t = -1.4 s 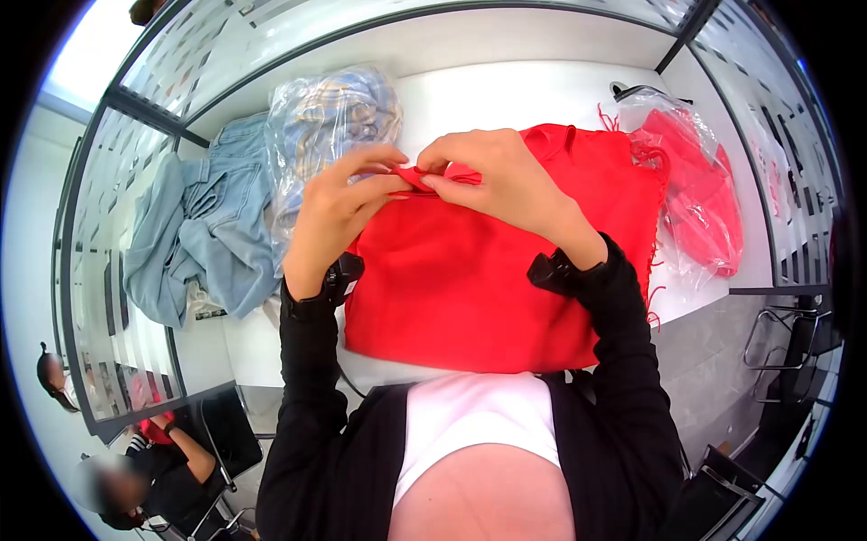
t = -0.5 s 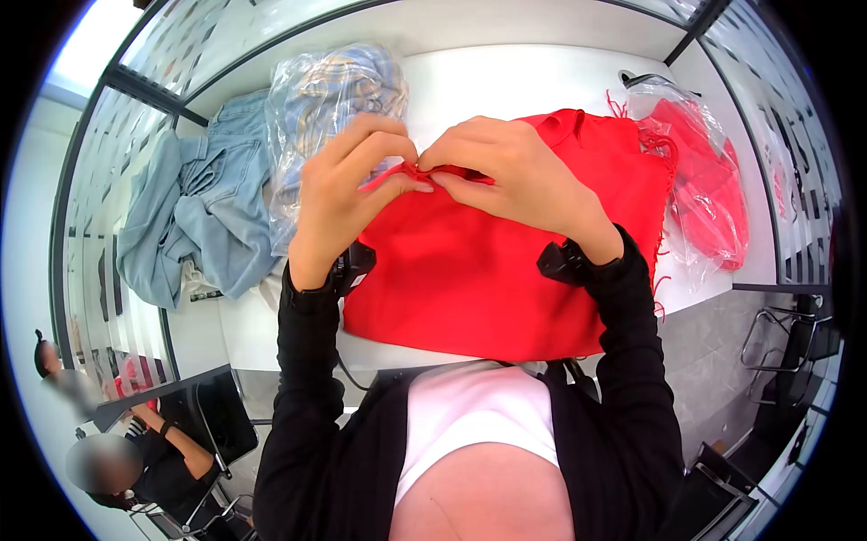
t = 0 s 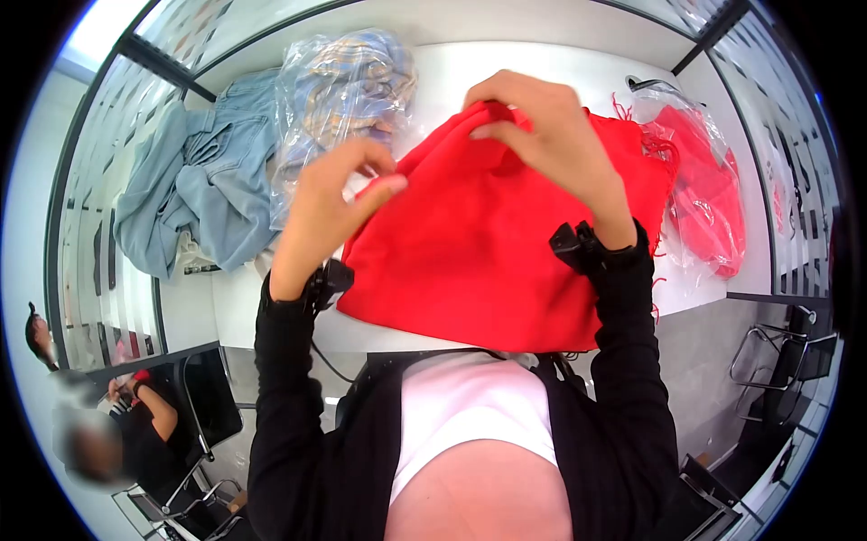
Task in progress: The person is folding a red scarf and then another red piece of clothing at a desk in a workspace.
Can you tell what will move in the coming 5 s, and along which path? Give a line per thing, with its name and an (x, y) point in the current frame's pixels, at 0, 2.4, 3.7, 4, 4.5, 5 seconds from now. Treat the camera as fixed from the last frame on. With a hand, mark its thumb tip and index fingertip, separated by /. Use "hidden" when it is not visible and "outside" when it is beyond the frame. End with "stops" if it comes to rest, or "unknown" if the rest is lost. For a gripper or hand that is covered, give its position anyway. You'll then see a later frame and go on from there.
red fringed scarf: (499, 237) (587, 3) (545, 192) (545, 192) (528, 250) (527, 259)

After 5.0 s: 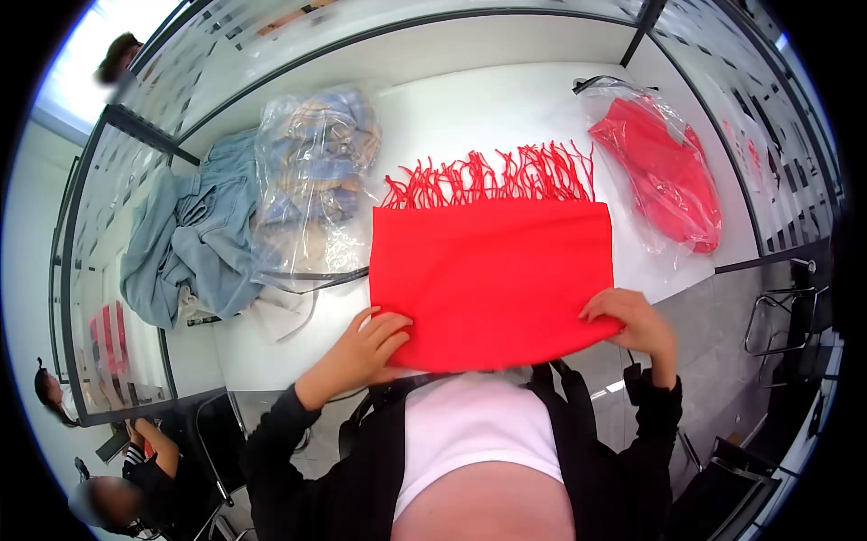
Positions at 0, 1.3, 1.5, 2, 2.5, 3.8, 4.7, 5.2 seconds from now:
red fringed scarf: (490, 277) (475, 250) (455, 248) (457, 242) (462, 227) hidden hidden hidden
light blue denim garment: (192, 237) (192, 237) (192, 237) (192, 237) (192, 237) (192, 237) (192, 237) (167, 255)
left hand: (400, 367)/(404, 338) (405, 307)/(418, 249) (418, 273)/(429, 261) (410, 281)/(405, 273) (421, 287)/(408, 275) unknown
right hand: (605, 332)/(594, 316) (478, 239)/(464, 232) (397, 233)/(381, 216) (463, 198)/(437, 182) (534, 116)/(514, 94) (518, 216)/(514, 194) (410, 201)/(399, 178) (361, 220)/(337, 202)

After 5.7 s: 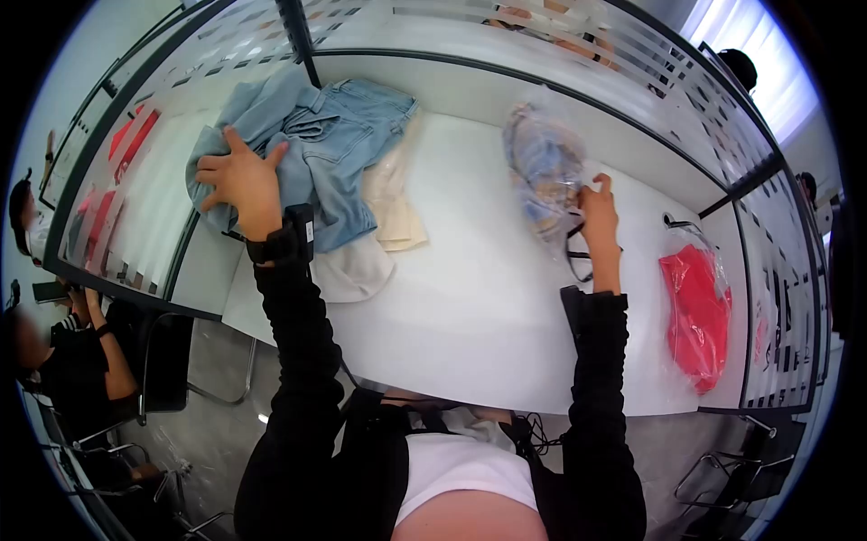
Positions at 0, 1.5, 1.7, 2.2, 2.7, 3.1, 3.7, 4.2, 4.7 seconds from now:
light blue denim garment: (301, 151) (406, 143) (392, 142) stops
red patterned cloth: (696, 314) (696, 314) (716, 320) (605, 263) (567, 271) (544, 286) (415, 266) (449, 298) (472, 321)
clear plastic zip bag: (695, 304) (695, 304) (715, 313) (597, 264) (544, 276) (529, 295) (779, 116) (390, 100) (390, 100)
bag of red and black clothes: hidden hidden hidden hidden (23, 262) (23, 262) (23, 262) (23, 262) (707, 440)
left hand: (273, 148)/(224, 132) (423, 194)/(439, 154) (423, 216)/(443, 174) (543, 223)/(572, 207) (482, 320)/(532, 267) (491, 301)/(524, 271) (322, 255)/(322, 245) (343, 278)/(333, 240) (421, 339)/(420, 276)
right hand: (587, 207)/(583, 201) (566, 275)/(575, 214) (673, 240)/(699, 219) (608, 324)/(616, 283) (614, 268)/(631, 234) (623, 248)/(627, 223) (744, 95)/(746, 79) (586, 288)/(602, 220) (637, 354)/(697, 336)

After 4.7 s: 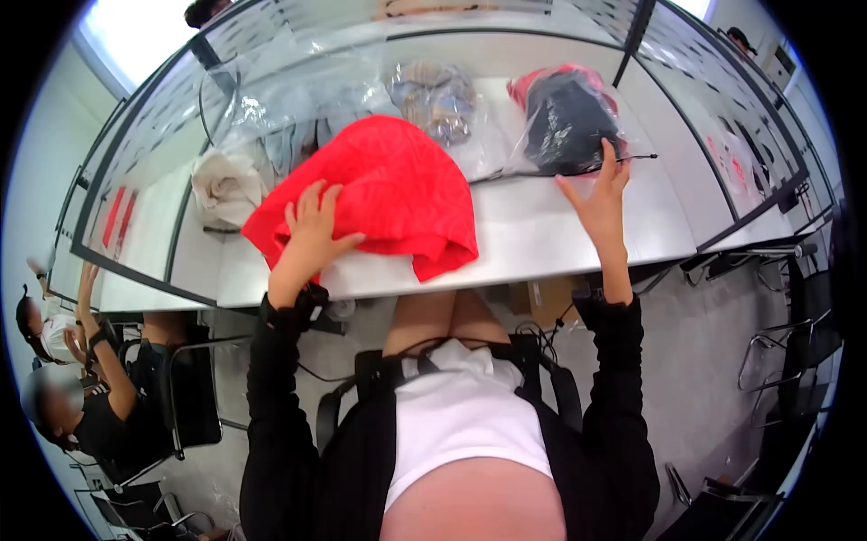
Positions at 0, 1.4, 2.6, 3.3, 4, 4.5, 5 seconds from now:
red patterned cloth: (379, 196) (389, 191) (391, 200) (392, 178) (408, 157) (464, 225) (447, 205)
bag of red and black clothes: (566, 119) (571, 92) (613, 110) (619, 123) stops
left hand: (358, 239)/(336, 185) (331, 254)/(319, 212) (331, 239)/(323, 208) (331, 217)/(327, 202) (286, 200)/(283, 189) (324, 241)/(322, 228) (383, 288)/(383, 250)
right hand: (560, 183)/(608, 140) (593, 158)/(632, 119) (625, 122)/(634, 94) (510, 205)/(514, 162) (582, 152)/(558, 133) (614, 179)/(625, 174) (497, 289)/(486, 226)

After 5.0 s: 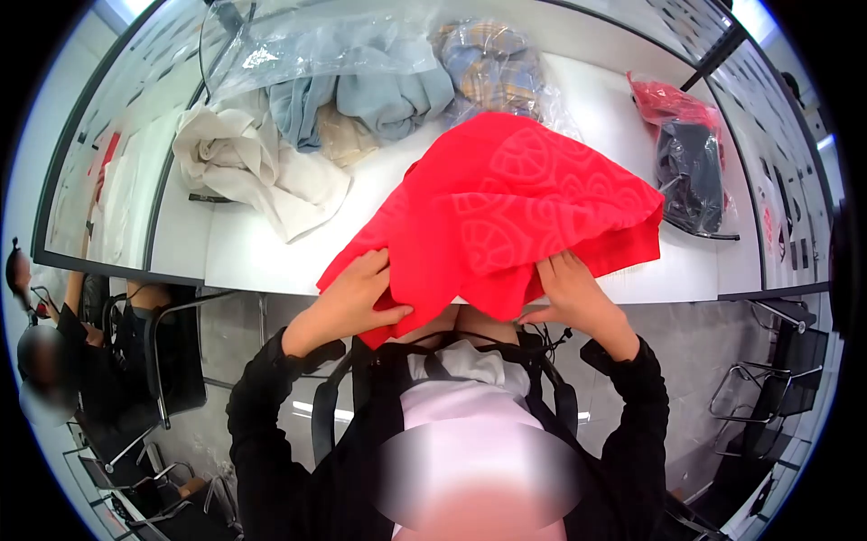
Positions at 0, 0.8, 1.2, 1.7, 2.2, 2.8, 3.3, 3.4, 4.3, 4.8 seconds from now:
red patterned cloth: (499, 216) (464, 160) (453, 155) (465, 165) (466, 187) (488, 216) (471, 138) (472, 136) (491, 127) (483, 160)
left hand: (408, 307)/(413, 260) (296, 110)/(276, 88) (333, 269)/(337, 234) (283, 189)/(281, 186) (327, 259)/(332, 218) (376, 114)/(426, 79) (329, 235)/(298, 201) (332, 235)/(301, 206) unknown
right hand: (530, 313)/(534, 244) (664, 214)/(666, 191) (622, 257)/(621, 215) (665, 218)/(657, 200) (592, 243)/(589, 205) (494, 215)/(508, 77) (613, 70)/(607, 60) (629, 80)/(625, 68) unknown

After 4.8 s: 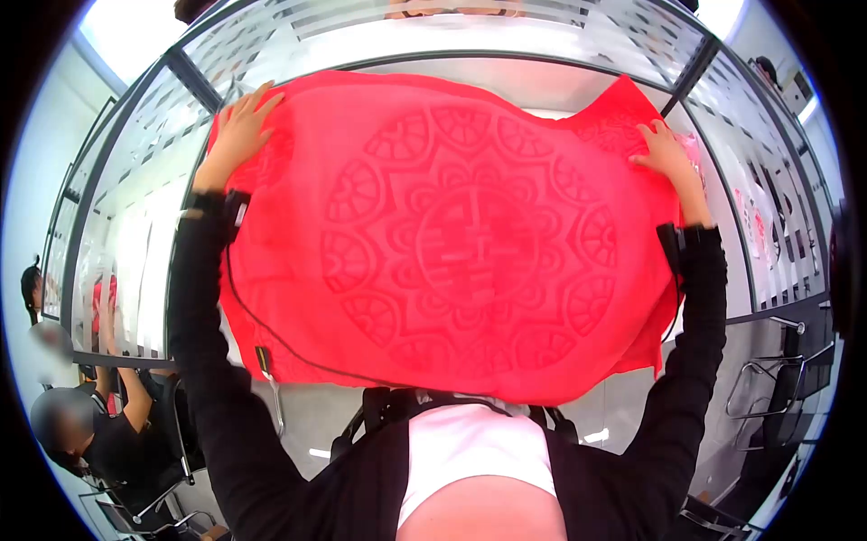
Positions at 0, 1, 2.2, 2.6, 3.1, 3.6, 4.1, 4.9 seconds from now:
red patterned cloth: (463, 243) (451, 262) (446, 249) (445, 245) (439, 256) (446, 250) (445, 243) (455, 240)
left hand: (263, 132)/(279, 94) (266, 363)/(238, 342) (112, 165)/(122, 156) (340, 355)/(334, 291) (386, 394)/(375, 334) (424, 381)/(416, 314) (418, 336)/(411, 281) (452, 251)/(461, 238)
right hand: (639, 160)/(641, 125) (630, 327)/(642, 311) (701, 181)/(698, 166) (636, 285)/(631, 244) (633, 320)/(643, 283) (635, 301)/(645, 269) (653, 293)/(661, 264) (545, 237)/(553, 220)

